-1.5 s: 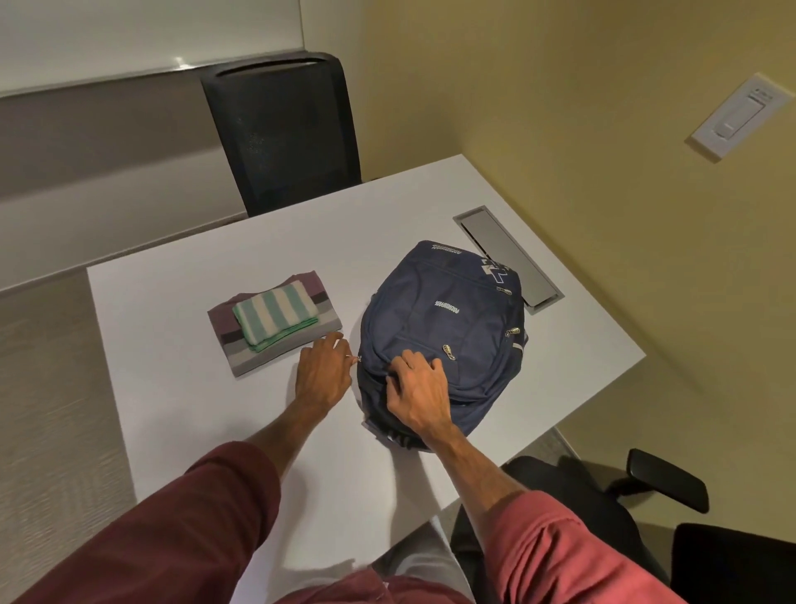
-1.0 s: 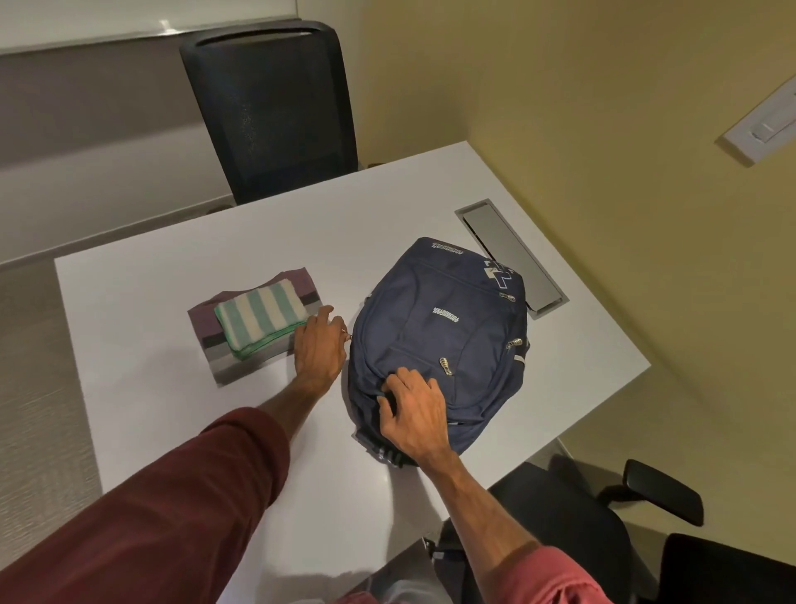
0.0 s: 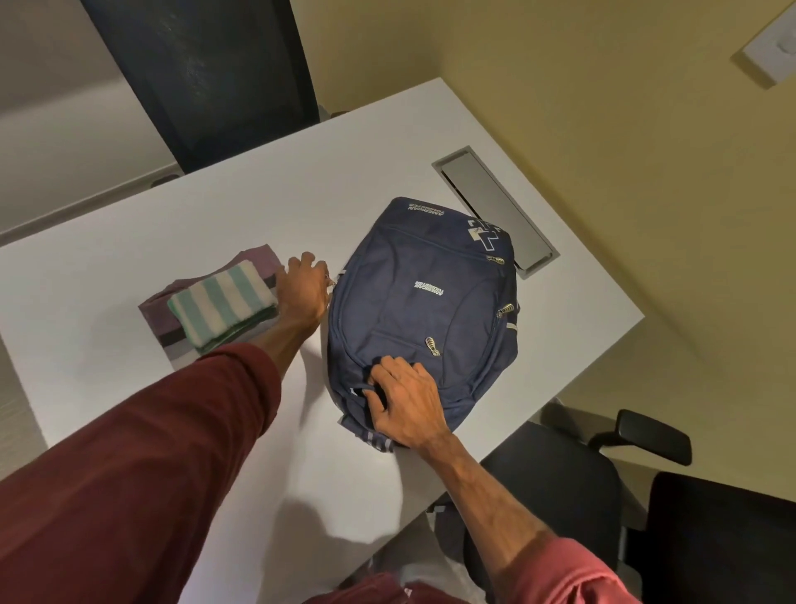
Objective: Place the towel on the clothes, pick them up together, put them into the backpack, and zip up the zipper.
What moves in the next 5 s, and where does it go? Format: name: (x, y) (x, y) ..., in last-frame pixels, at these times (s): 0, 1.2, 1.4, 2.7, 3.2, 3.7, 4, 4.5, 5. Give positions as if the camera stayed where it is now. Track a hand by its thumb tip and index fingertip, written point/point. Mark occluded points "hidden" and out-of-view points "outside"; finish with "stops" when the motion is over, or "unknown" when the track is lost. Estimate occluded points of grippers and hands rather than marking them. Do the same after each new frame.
stack of striped towel and folded clothes: (216, 306) (224, 310) (225, 308) (224, 323) (237, 379) (249, 393) (251, 396) (247, 395) (239, 394)
left hand: (320, 280)/(317, 281) (253, 339)/(237, 307) (222, 354)/(201, 320) (211, 354)/(195, 335) (263, 431)/(223, 406) (232, 424)/(202, 416) (259, 417)/(237, 373) (263, 419)/(236, 375) (256, 427)/(224, 378)
right hand: (372, 390)/(379, 386) (324, 374)/(323, 365) (300, 375)/(281, 341) (227, 344)/(224, 309) (239, 414)/(229, 374) (263, 409)/(266, 356) (253, 387)/(291, 385) (241, 392)/(279, 377) (234, 396)/(263, 364)

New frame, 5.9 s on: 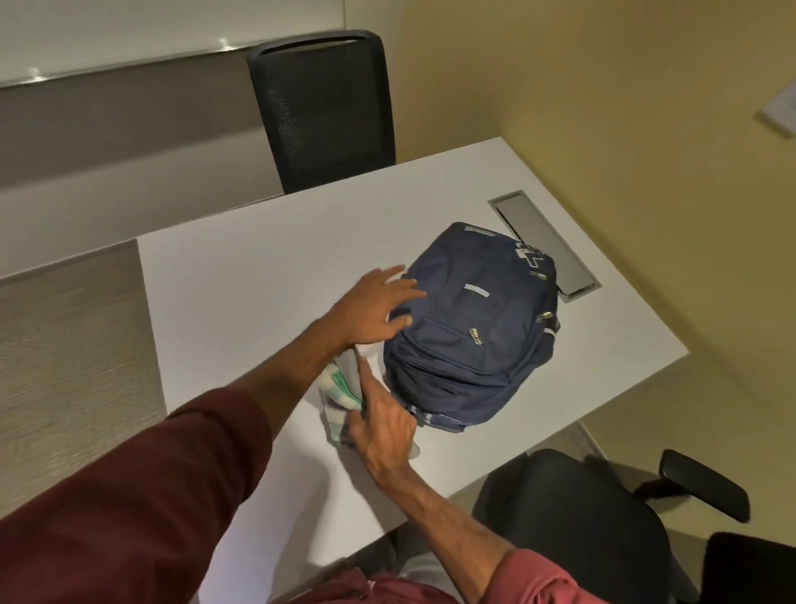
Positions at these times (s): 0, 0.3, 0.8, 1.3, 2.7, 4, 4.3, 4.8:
navy blue backpack: (471, 323) (472, 324) (469, 324) (469, 324) (490, 319) (476, 320) (478, 319) (485, 311)
stack of striped towel and folded clothes: (346, 394) (382, 414) (399, 415) (409, 408) (427, 330) (476, 300) (478, 302) (484, 300)
left hand: (413, 316)/(422, 290) (432, 389)/(454, 330) (457, 364)/(468, 342) (429, 353)/(472, 324) (494, 224)/(538, 167) (503, 224)/(537, 170) (507, 228)/(538, 177) (513, 245)/(538, 195)
right hand: (361, 411)/(367, 354) (385, 434)/(389, 378) (396, 437)/(400, 379) (403, 424)/(410, 375) (434, 330)/(462, 292) (447, 323)/(467, 294) (431, 332)/(456, 301) (434, 338)/(463, 301)

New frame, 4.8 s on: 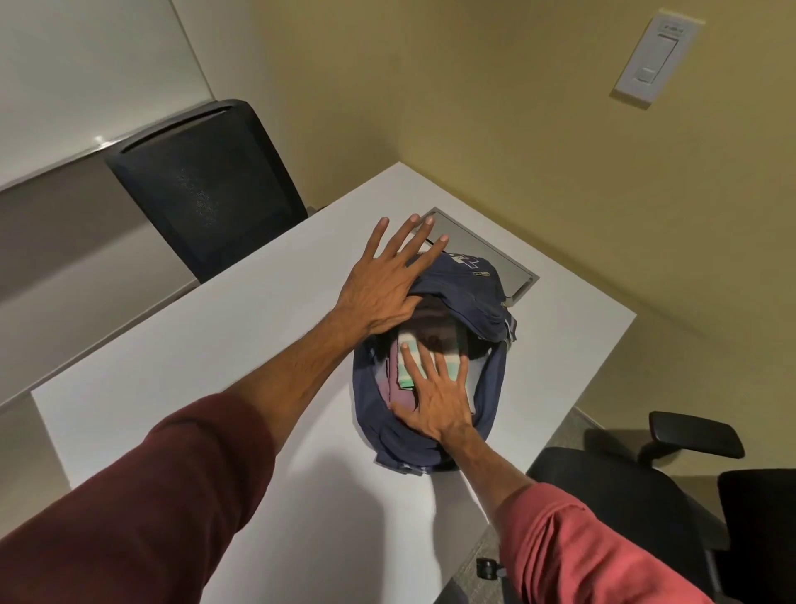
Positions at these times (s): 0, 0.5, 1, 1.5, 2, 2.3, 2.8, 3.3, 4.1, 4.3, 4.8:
navy blue backpack: (432, 360) (435, 364) (429, 366) (424, 365) (426, 357) (426, 348) (427, 340) (431, 347) stops
stack of striped towel and folded clothes: (423, 359) (423, 378) (423, 428) stops
left hand: (434, 290)/(441, 233) (436, 332)/(440, 272) (417, 396)/(421, 341) (361, 403)/(363, 365) (351, 399)/(349, 367) (324, 367)/(320, 340) (340, 351)/(338, 318) (335, 347)/(337, 343) (318, 366)/(324, 363) (316, 375)/(324, 372) (325, 393)/(332, 397)
right hand: (392, 399)/(410, 349) (401, 401)/(408, 365) (395, 468)/(396, 425) (392, 457)/(383, 412) (358, 358)/(355, 323) (348, 349)/(347, 319) (346, 345)/(344, 316) (353, 349)/(354, 323) (366, 373)/(359, 341) (364, 373)/(360, 341) (360, 364)/(358, 345)

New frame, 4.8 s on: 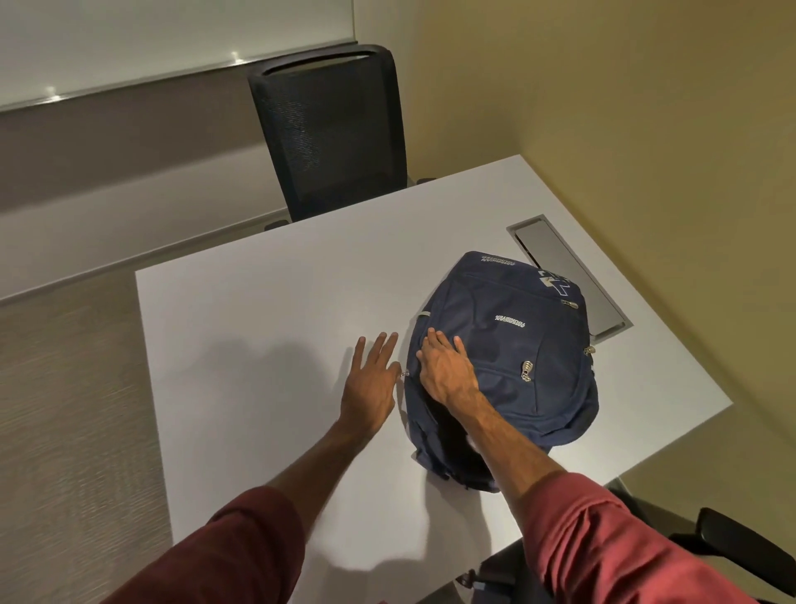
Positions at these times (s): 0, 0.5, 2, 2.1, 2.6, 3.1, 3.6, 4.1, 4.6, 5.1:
navy blue backpack: (501, 364) (505, 372) (499, 376) (499, 377) (498, 380) (498, 384) (497, 381) (502, 382) (510, 376) (506, 369)
left hand: (389, 370)/(391, 374) (420, 439)/(418, 395) (421, 399)/(412, 402) (422, 396)/(411, 399) (419, 394)/(408, 395) (487, 462)/(516, 420) (494, 445)/(518, 421) (503, 449)/(513, 422) (567, 449)/(577, 411) (555, 446)/(560, 414)
right hand: (426, 352)/(428, 332) (427, 357)/(428, 339) (426, 451)/(429, 464) (427, 457)/(434, 471) (481, 470)/(485, 497) (504, 478)/(505, 492) (535, 482)/(543, 501) (580, 465)/(584, 485) (590, 458)/(594, 471) (624, 410)/(620, 418)

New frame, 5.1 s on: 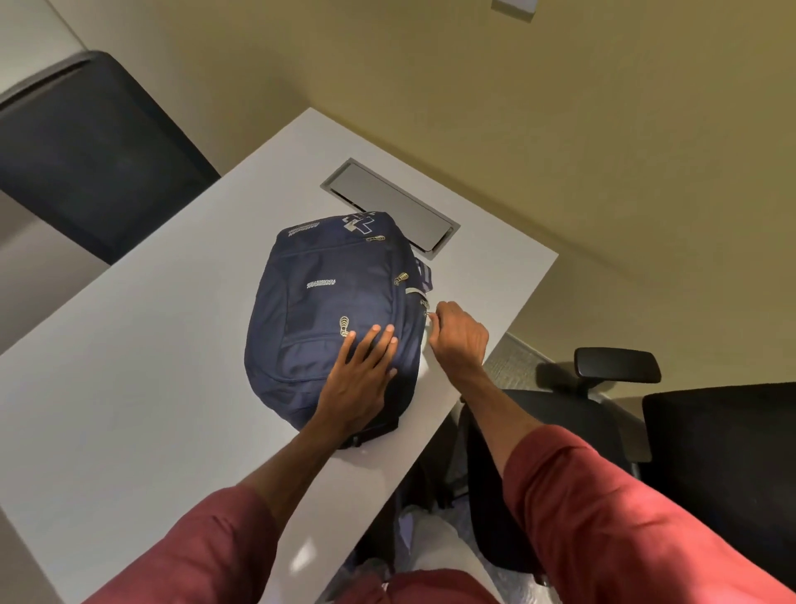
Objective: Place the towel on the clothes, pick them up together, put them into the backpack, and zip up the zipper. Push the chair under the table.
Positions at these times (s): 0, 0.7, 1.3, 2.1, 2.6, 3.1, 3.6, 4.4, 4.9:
navy blue backpack: (336, 324) (334, 326) (345, 329) (373, 346) (407, 327) (419, 297) (435, 274) (439, 270) (434, 274)
left hand: (391, 372)/(391, 341) (402, 346)/(398, 317) (286, 300)/(269, 274) (330, 317)/(324, 288) (376, 286)/(378, 263) (401, 269)/(403, 243) (421, 238)/(423, 217) (430, 267)/(420, 236) (428, 353)/(406, 308)
right hand: (445, 310)/(445, 318) (436, 300)/(438, 309) (299, 284)/(313, 255) (339, 331)/(377, 295) (384, 309)/(426, 282) (404, 272)/(446, 253) (430, 245)/(464, 231) (458, 270)/(480, 247) (471, 352)/(494, 316)

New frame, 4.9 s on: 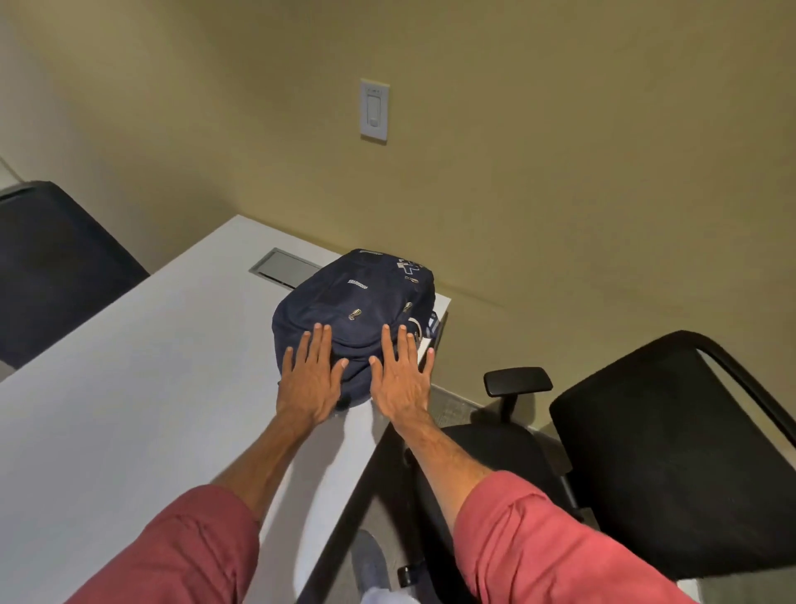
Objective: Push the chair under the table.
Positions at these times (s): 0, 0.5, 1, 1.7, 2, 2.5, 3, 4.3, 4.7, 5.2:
black office chair with armrests: (572, 467) (572, 467) (572, 467) (572, 467) (572, 467) (562, 478) (562, 488) (496, 503) (467, 519) (440, 542)
left hand: (342, 358)/(322, 331) (417, 483)/(391, 432) (599, 549)/(560, 483) (770, 522)/(716, 470) (789, 474)/(739, 432) outside/(735, 404) outside/(774, 436) (779, 546)/(690, 502) (689, 587)/outside outside
right hand: (377, 356)/(390, 325) (452, 473)/(465, 426) (624, 535)/(631, 486) (792, 499)/(791, 453) (790, 441)/(783, 402) (729, 388)/(707, 361) (702, 383)/(683, 352) (652, 431)/(636, 397) (639, 469)/(631, 424) (627, 512)/(600, 509)

